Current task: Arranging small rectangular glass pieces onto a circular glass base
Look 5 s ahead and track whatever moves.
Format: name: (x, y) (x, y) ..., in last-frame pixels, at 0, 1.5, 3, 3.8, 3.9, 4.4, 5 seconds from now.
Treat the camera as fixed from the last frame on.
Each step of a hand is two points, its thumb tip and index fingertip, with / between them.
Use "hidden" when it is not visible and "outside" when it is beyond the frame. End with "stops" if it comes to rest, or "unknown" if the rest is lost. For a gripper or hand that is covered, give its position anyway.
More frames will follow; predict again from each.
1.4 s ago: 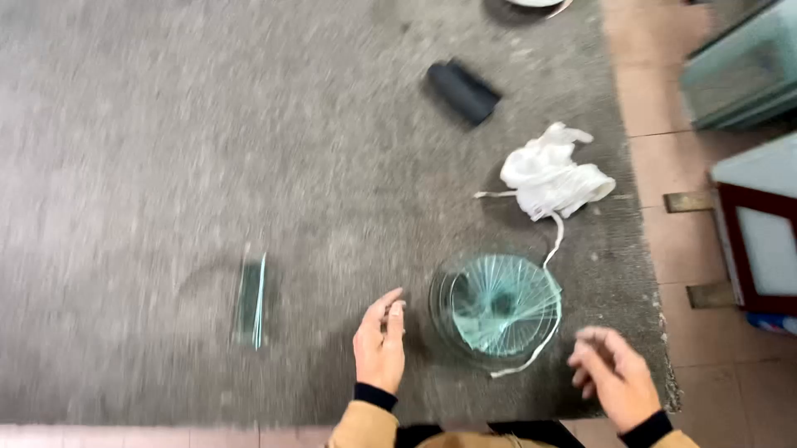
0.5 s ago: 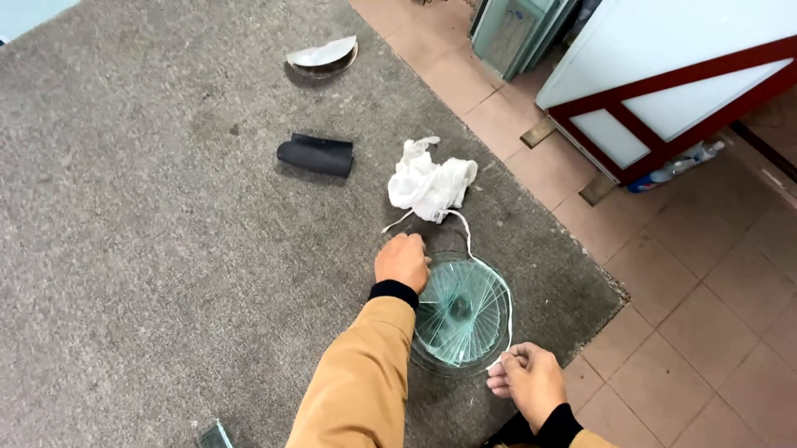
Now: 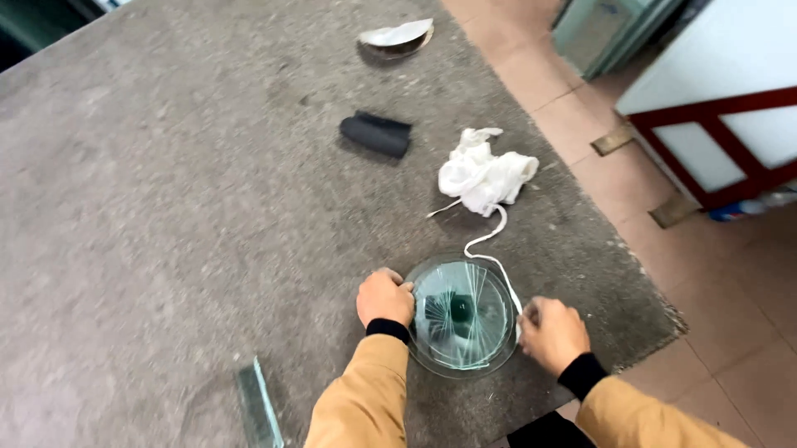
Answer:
round glass base with spiral stack of strips: (460, 317) (453, 347) stops
rectangular glass strip: hidden (465, 348) (548, 295) stops
rectangular glass strip: hidden hidden (457, 359) (449, 373) (451, 376) (452, 379) (453, 364)
white cloth drawstring: (488, 259) (434, 262) stops
left hand: (409, 287)/(405, 287) (416, 337)/(414, 322) (421, 335)/(414, 315) (410, 350)/(404, 329) (411, 351)/(405, 331) (408, 355)/(405, 335) (418, 336)/(415, 316)
right hand: (522, 318)/(524, 329) (510, 370)/(510, 378) (501, 391)/(505, 387) (493, 411)/(488, 419) (495, 412)/(488, 421) (503, 422)/(501, 428) (500, 413)/(497, 416)

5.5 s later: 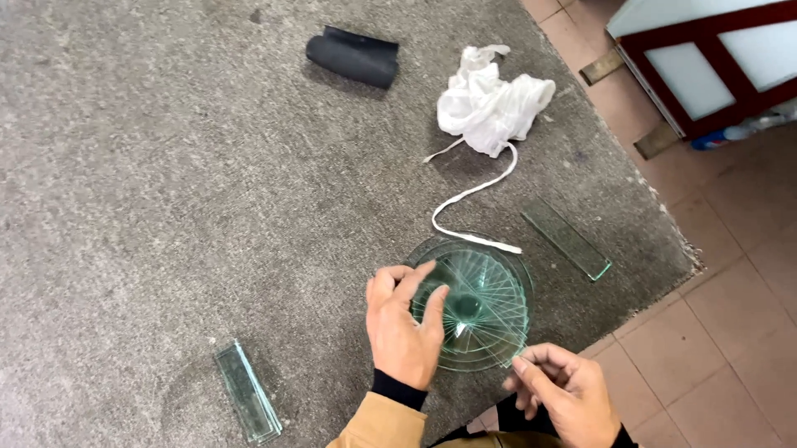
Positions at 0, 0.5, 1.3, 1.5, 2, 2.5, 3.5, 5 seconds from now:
right hand: (515, 362)/(511, 373) (517, 357)/(511, 369) (523, 347)/(516, 359) (523, 347)/(515, 359) (538, 341)/(523, 357) (529, 344)/(519, 357) (519, 358)/(519, 361) (525, 351)/(518, 359)

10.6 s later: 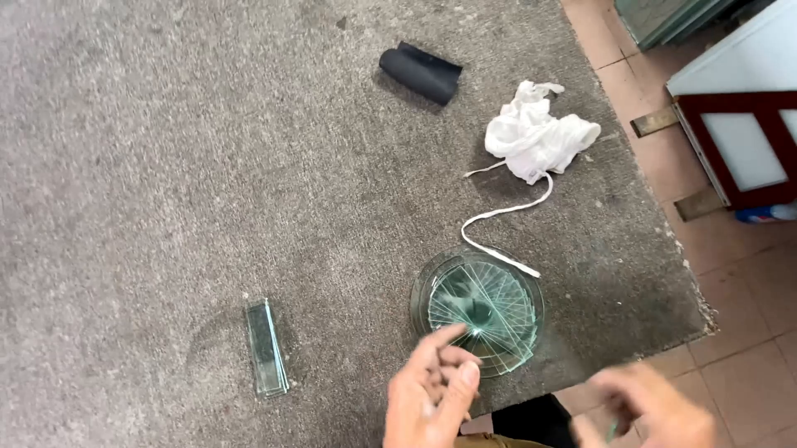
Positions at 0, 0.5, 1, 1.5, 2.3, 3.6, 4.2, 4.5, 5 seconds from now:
rectangular glass strip: (542, 398) (502, 406) (486, 350) (479, 338) (479, 335) (488, 329) (488, 326) stops
left hand: (475, 367)/(467, 327) (447, 367)/(454, 340) (437, 318)/(441, 304) (435, 303)/(438, 297) (434, 300)/(439, 292) (443, 298)/(451, 288) (444, 292)/(450, 285) (424, 289)/(451, 282) (417, 290)/(449, 280)
right hand: (581, 410)/(581, 389) (546, 425)/(543, 433) (525, 390)/(519, 398) (522, 381)/(515, 392) (517, 381)/(512, 387) (533, 375)/(528, 383) (531, 370)/(527, 384) (532, 368)/(528, 385) (535, 363)/(529, 380)

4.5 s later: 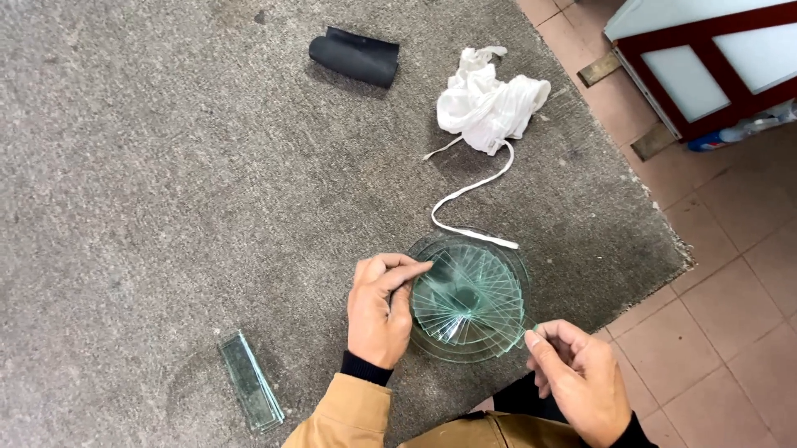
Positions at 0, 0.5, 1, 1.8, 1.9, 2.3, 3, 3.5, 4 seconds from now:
left hand: (404, 281)/(431, 269) (398, 284)/(428, 267) (401, 288)/(424, 273) (407, 286)/(428, 272) (408, 286)/(427, 273) (408, 288)/(427, 272) (409, 289)/(425, 271) (411, 288)/(424, 271) (422, 292)/(418, 264)

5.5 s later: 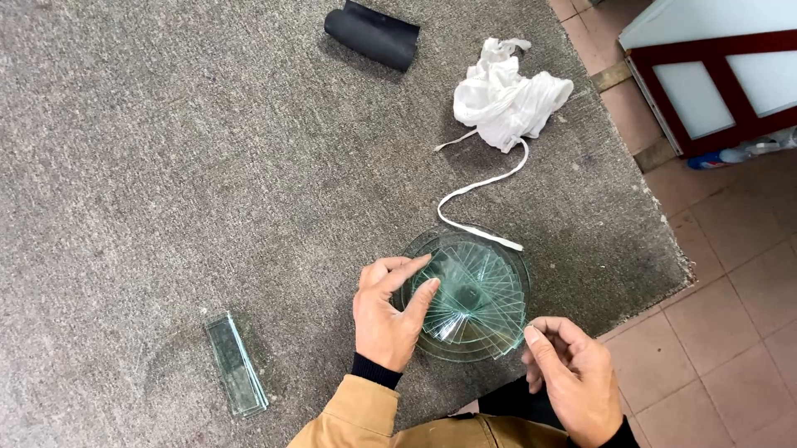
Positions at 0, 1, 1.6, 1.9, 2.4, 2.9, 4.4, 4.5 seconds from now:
left hand: (437, 282)/(430, 260) (419, 284)/(411, 255) (433, 295)/(412, 257) (384, 313)/(369, 283) (402, 381)/(383, 362) (461, 383)/(464, 366) (480, 353)/(484, 338) (486, 350)/(486, 336)
right hand: (529, 333)/(521, 339) (543, 339)/(534, 331) (536, 351)/(541, 321) (576, 319)/(569, 309) (594, 257)/(593, 261) (591, 256)/(590, 262) (584, 256)/(584, 263) (570, 259)/(567, 263)

